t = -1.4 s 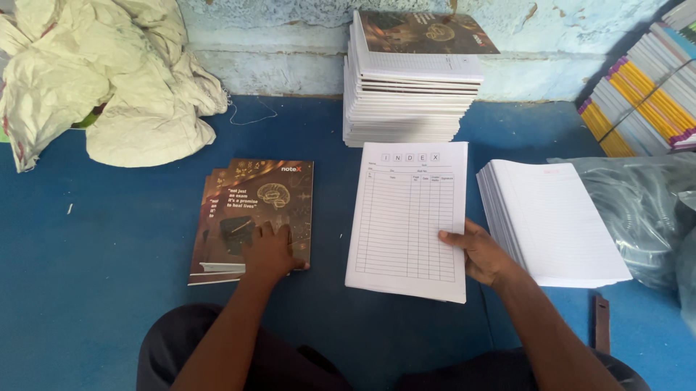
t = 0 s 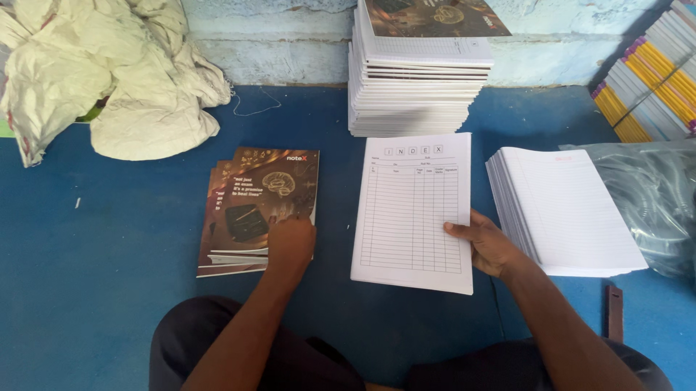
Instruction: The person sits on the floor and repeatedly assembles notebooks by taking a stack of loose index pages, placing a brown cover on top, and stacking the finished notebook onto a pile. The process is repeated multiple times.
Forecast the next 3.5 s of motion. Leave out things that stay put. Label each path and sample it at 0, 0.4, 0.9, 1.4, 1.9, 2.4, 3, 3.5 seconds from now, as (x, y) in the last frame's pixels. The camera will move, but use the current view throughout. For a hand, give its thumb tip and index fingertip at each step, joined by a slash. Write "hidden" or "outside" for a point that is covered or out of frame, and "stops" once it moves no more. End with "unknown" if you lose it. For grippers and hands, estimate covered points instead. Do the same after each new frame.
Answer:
brown notebook cover: (271, 201) (273, 198) (273, 191) (281, 197) (290, 193) (319, 179) (356, 196) (365, 210)
bundle of white index pages: (414, 213) (416, 210) (394, 203) (354, 208) (351, 204) (365, 207) (391, 211) (376, 215)
left hand: (310, 229)/(303, 229) (300, 212)/(294, 215) (305, 198)/(297, 200) (337, 206)/(312, 201) (255, 200)/(224, 192) (269, 193)/(274, 192) (301, 202)/(309, 186) (307, 203)/(318, 191)
right hand: (444, 224)/(441, 210) (446, 222)/(443, 206) (418, 216)/(420, 202) (363, 219)/(362, 207) (364, 213)/(365, 199) (380, 210)/(378, 192) (414, 225)/(409, 202) (408, 236)/(404, 210)

